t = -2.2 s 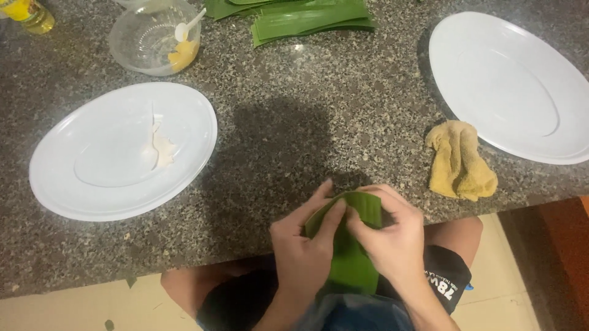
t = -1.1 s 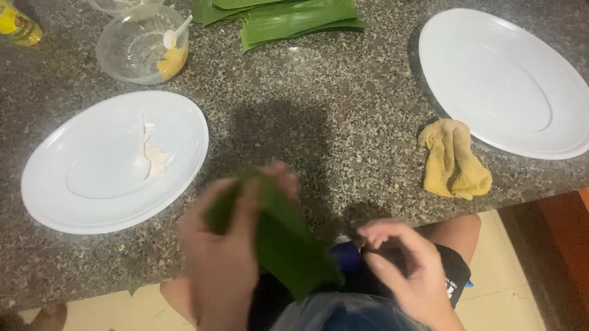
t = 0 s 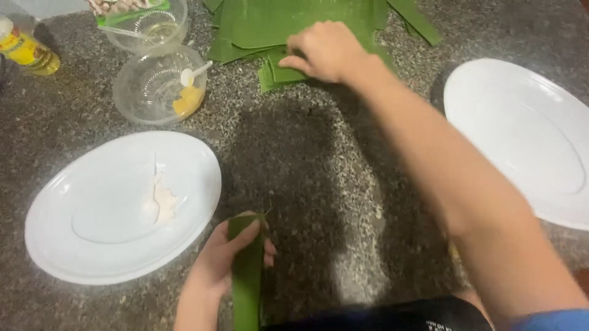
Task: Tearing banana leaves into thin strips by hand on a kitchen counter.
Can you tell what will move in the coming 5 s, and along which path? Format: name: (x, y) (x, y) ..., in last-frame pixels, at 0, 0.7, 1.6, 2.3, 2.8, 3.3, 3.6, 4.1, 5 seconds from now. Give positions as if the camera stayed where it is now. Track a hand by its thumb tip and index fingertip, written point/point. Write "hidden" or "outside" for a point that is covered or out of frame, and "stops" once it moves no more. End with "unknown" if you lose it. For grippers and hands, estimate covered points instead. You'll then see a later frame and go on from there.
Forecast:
wide banana leaf piece: (247, 274) (257, 284) outside (378, 329) (384, 267) outside outside (346, 328) (356, 322)
banana leaf band: (308, 68) (324, 71) stops
left hand: (258, 223)/(265, 229) (278, 226)/(285, 235) (387, 310)/(400, 308) (376, 290)/(387, 285) (327, 266)/(312, 233) (350, 294)/(352, 292) (368, 308)/(364, 307) (374, 294)/(376, 295) (369, 288)/(368, 305)
right hand: (277, 64)/(305, 64) (296, 207)/(303, 209) (415, 298)/(412, 314) (395, 306)/(400, 291) (431, 282)/(432, 277) (413, 301)/(404, 271) (385, 288)/(380, 290) (388, 291)/(381, 292) (382, 280)/(378, 285)

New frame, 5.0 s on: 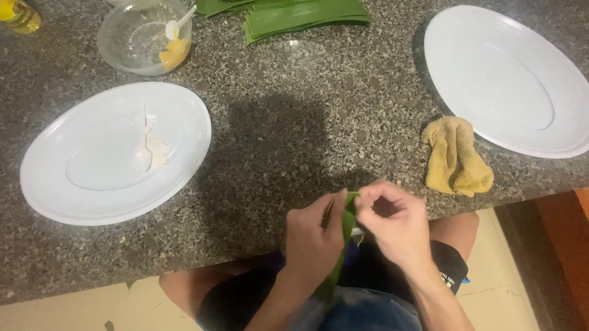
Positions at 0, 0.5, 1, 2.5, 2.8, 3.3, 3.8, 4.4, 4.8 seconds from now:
wide banana leaf piece: (339, 248) (283, 204) (322, 254) (295, 18) stops
thin banana leaf strip: hidden hidden (351, 263) (414, 216) (413, 225) (394, 245) (392, 287) (390, 291) (389, 291)
left hand: (345, 198)/(346, 219) (223, 143)/(250, 139) (318, 183)/(328, 194) (263, 2)/(226, 12) (261, 6)/(230, 11) (408, 239)/(407, 237) (416, 274)/(421, 291) (409, 274)/(417, 284) (407, 273)/(416, 283)
right hand: (360, 204)/(356, 207) (351, 251)/(354, 256) (357, 224)/(351, 208) (412, 174)/(399, 183) (422, 177)/(403, 182) (407, 210)/(390, 224) (412, 237)/(404, 234) (414, 244)/(412, 239) (412, 242)/(410, 240)

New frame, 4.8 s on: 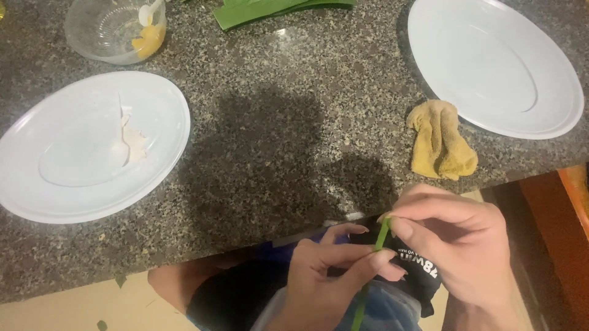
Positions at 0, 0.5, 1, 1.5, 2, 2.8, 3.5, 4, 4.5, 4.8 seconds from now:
thin banana leaf strip: (370, 276) (371, 275) (375, 271) (374, 252) (377, 266) (355, 253) (361, 242) (351, 197) (319, 185) (341, 211)
fine banana leaf sliver: hidden hidden hidden hidden hidden hidden hidden hidden (265, 119) (319, 162)
left hand: (388, 256)/(397, 266) (389, 253)/(399, 261) (384, 250)/(394, 256) (389, 257)/(383, 240) (381, 233)/(386, 244) (374, 207)/(368, 208) (367, 185)/(363, 195) (342, 132)/(340, 141) (242, 71)/(253, 97) (323, 116)/(327, 126)
right hand: (393, 225)/(391, 223) (388, 221)/(389, 224) (388, 216)/(387, 221) (389, 219)/(388, 222) (385, 215)/(383, 217) (373, 212)/(375, 224) (374, 205)/(372, 210) (359, 220)/(361, 228) (389, 234)/(385, 233) (360, 181)/(353, 159)

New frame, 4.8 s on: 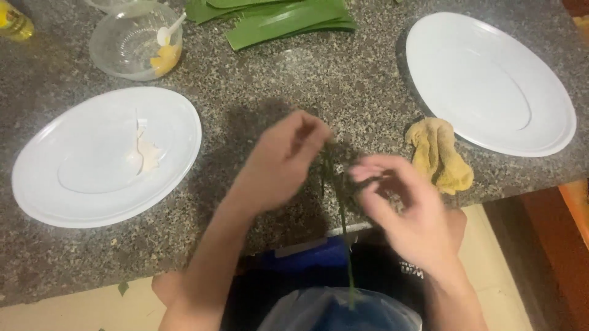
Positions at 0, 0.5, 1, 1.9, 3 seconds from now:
thin banana leaf strip: (343, 221) (380, 205) (383, 188) (404, 157) outside
fine banana leaf sliver: (323, 175) (336, 175) (346, 159) (377, 181) (313, 84)
left hand: (327, 133)/(331, 142) (351, 179)/(344, 157) (359, 158)/(355, 154) (394, 178)/(386, 179) (309, 83)/(342, 98)
right hand: (361, 193)/(355, 172) (367, 173)/(359, 177) (380, 153)/(377, 156) (381, 167)/(343, 177) outside

